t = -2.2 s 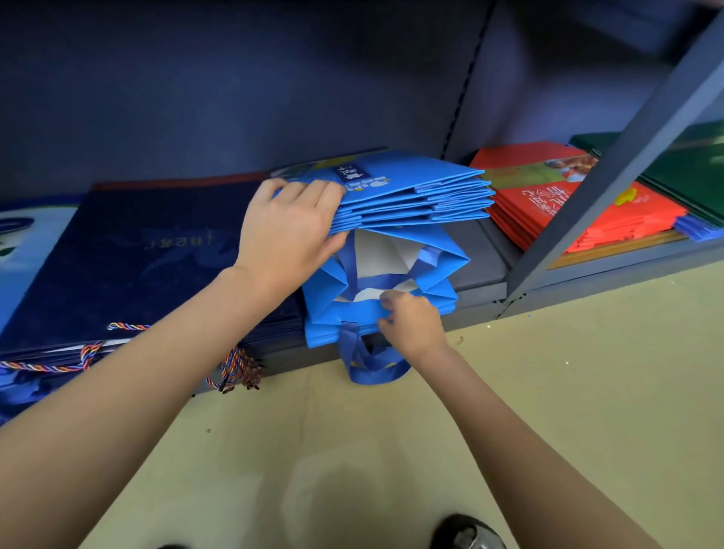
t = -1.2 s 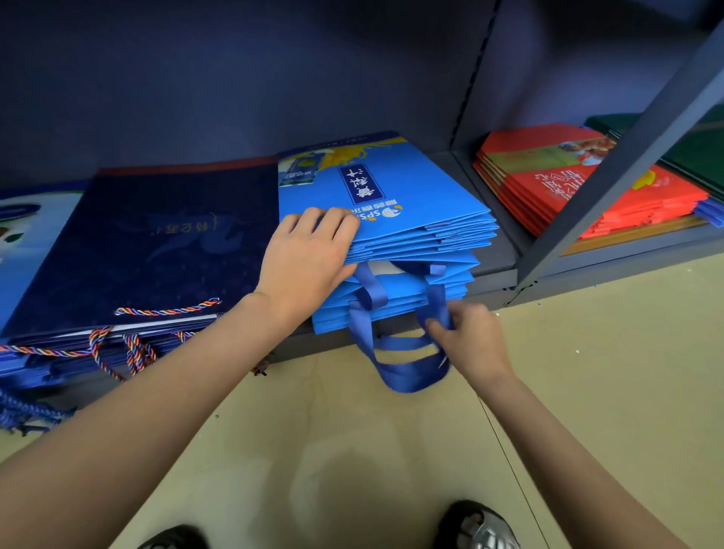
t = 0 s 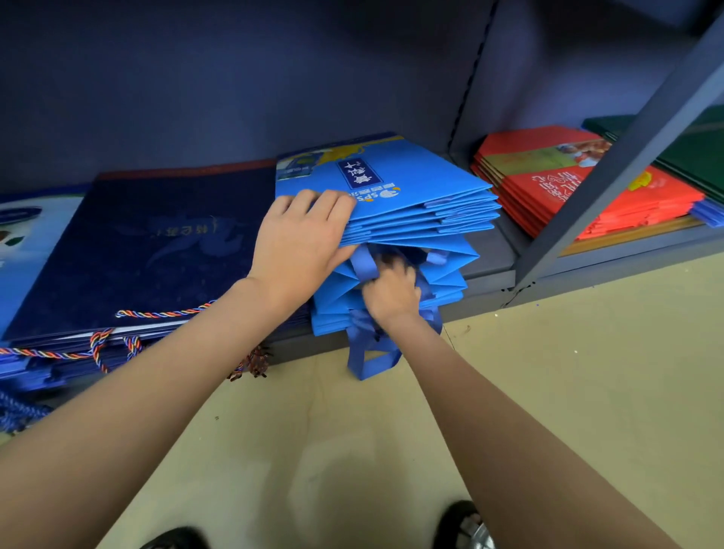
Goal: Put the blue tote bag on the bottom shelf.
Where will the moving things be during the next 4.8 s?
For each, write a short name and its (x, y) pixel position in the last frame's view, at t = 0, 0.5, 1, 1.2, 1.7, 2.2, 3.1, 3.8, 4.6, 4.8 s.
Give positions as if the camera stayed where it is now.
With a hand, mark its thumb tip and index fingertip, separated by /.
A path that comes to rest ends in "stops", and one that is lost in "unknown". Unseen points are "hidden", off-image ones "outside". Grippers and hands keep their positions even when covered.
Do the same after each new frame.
stack of blue tote bags: (381, 198) (381, 202) (379, 204) (377, 206) (376, 207) (374, 211) (374, 217) (373, 219) (367, 227) (369, 223)
left hand: (349, 240)/(335, 202) (342, 248)/(334, 208) (341, 252)/(335, 211) (342, 258)/(334, 215) (344, 259)/(334, 219) (343, 266)/(336, 226) (343, 282)/(340, 239) (344, 285)/(341, 239) (348, 311)/(340, 268) (346, 302)/(339, 258)
right hand: (372, 273)/(373, 254) (383, 291)/(379, 272) (375, 314)/(378, 318) (394, 267)/(389, 265) (383, 278)/(372, 286) (374, 326)/(360, 278) (428, 350)/(421, 310) (383, 348)/(358, 311) (435, 333)/(429, 307) (443, 327)/(442, 296)

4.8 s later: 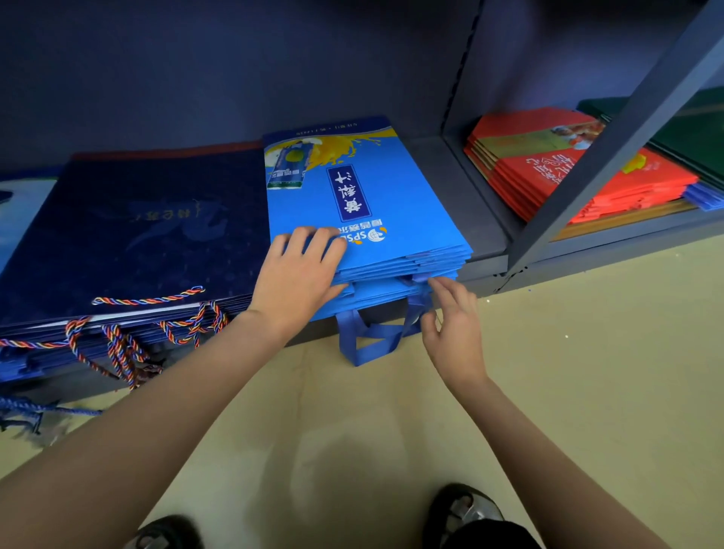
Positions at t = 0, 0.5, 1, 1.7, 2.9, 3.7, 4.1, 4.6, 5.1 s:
left hand: (335, 288)/(328, 242) (336, 281)/(326, 238) (336, 292)/(328, 246) (337, 292)/(327, 246) (335, 306)/(344, 234) (332, 308)/(351, 239) (319, 295)/(338, 233) (326, 274)/(332, 210) (332, 257)/(340, 205)
right hand: (434, 312)/(433, 281) (411, 320)/(412, 268) (431, 288)/(452, 251) (412, 286)/(413, 229) (394, 292)/(381, 212) (398, 291)/(385, 223) (398, 283)/(381, 214) (399, 254)/(395, 195) (418, 286)/(454, 264)

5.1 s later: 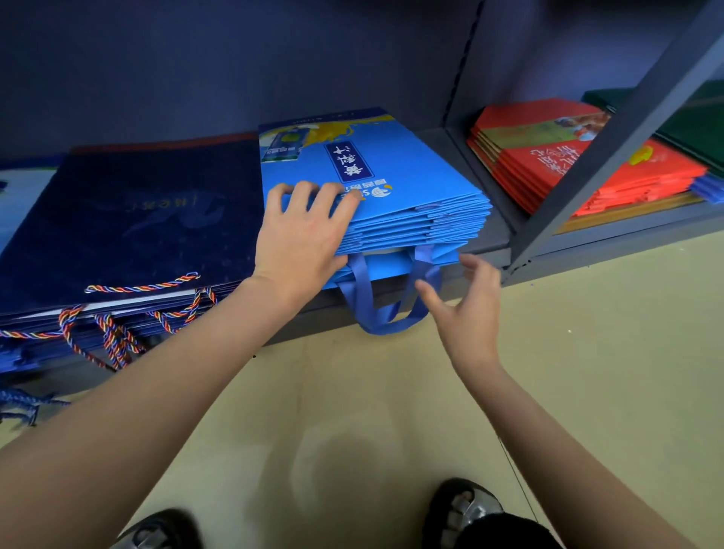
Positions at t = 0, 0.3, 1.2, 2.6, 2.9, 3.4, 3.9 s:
stack of blue tote bags: (363, 188) (365, 185) (365, 181) (368, 169) (368, 169) (369, 174) (368, 177)
left hand: (333, 249)/(340, 195) (331, 243)/(339, 190) (338, 246)/(380, 200) (322, 211)/(382, 175) (321, 217)/(380, 179) (324, 225)/(381, 188) (326, 228)/(379, 192)
right hand: (420, 278)/(457, 256) (380, 290)/(419, 274) (339, 287)/(367, 290) (378, 236)/(375, 246) (371, 243)/(380, 225) (377, 281)/(374, 279) (346, 277)/(359, 242)

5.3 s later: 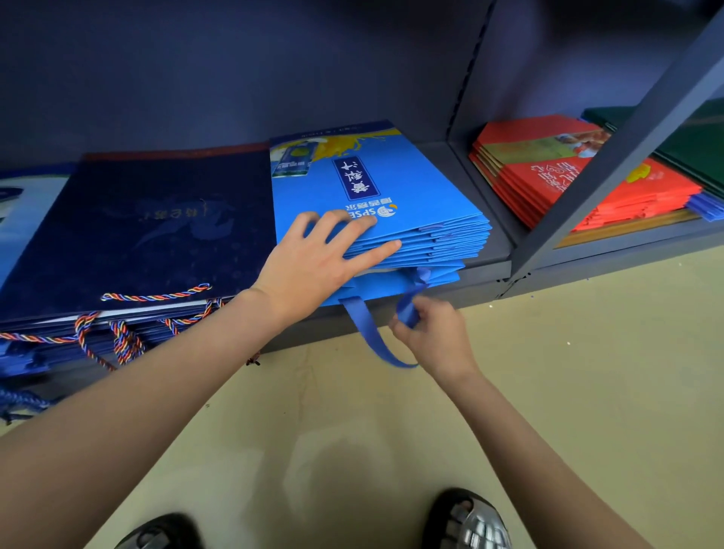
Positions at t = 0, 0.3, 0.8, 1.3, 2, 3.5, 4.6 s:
right hand: (390, 316)/(403, 325) (382, 287)/(377, 291) (389, 306)/(380, 310) (374, 284)/(391, 286) (355, 297)/(363, 287) (392, 288)/(390, 277) (383, 304)/(376, 290)

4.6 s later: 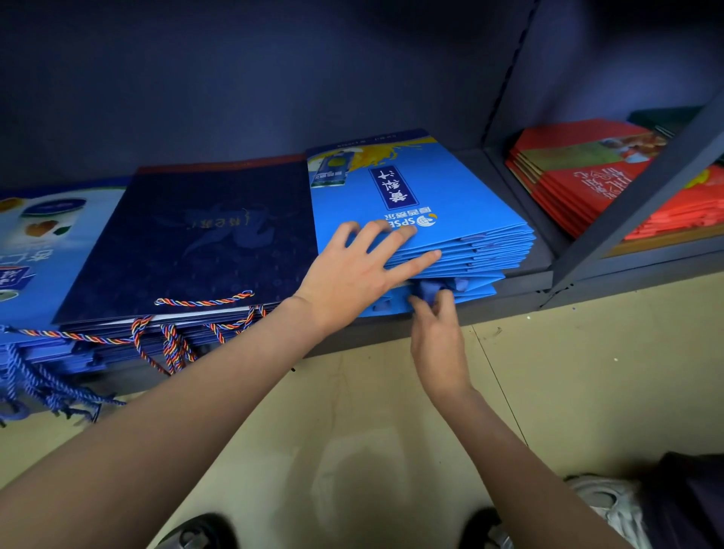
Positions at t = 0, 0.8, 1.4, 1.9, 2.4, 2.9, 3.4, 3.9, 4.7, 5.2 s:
stack of blue tote bags: (408, 211) (407, 209) (407, 212) (408, 211) (406, 211) (399, 213) (396, 222) (397, 222) (406, 220) (404, 221)
left hand: (356, 277)/(424, 243) (356, 278)/(424, 244) (357, 279)/(425, 245) (354, 278)/(424, 246) (356, 278)/(423, 245) (356, 294)/(421, 261) (369, 312)/(418, 281) (385, 313)/(394, 243) (368, 316)/(355, 228) (355, 298)/(355, 241)
right hand: (419, 314)/(412, 299) (406, 315)/(400, 301) (402, 326)/(405, 272) (451, 317)/(443, 309) (467, 284)/(495, 217) (463, 286)/(477, 236) (459, 315)/(468, 249) (457, 304)/(454, 227) (476, 296)/(462, 217) (464, 300)/(443, 226)

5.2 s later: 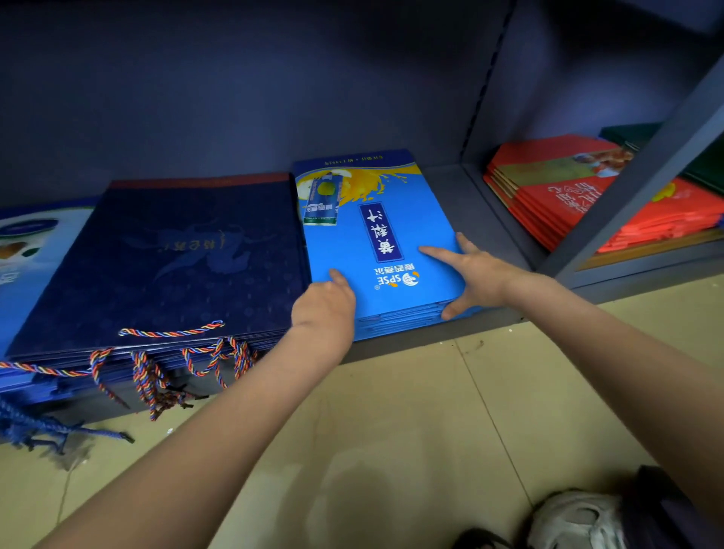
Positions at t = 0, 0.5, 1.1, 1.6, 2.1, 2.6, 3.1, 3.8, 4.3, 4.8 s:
left hand: (333, 316)/(331, 258) (373, 311)/(362, 259) (381, 306)/(385, 259) (379, 311)/(382, 273) (370, 321)/(368, 268) (373, 302)/(370, 262) (361, 323)/(368, 279) (381, 322)/(382, 281) (378, 326)/(380, 278) (383, 310)/(383, 261)
right hand: (442, 315)/(420, 242) (457, 311)/(441, 259) (460, 276)/(458, 269) (447, 303)/(443, 275) (401, 315)/(404, 276) (398, 298)/(402, 267) (400, 297)/(404, 268) (412, 318)/(401, 278) (437, 317)/(426, 261) (436, 302)/(431, 244)

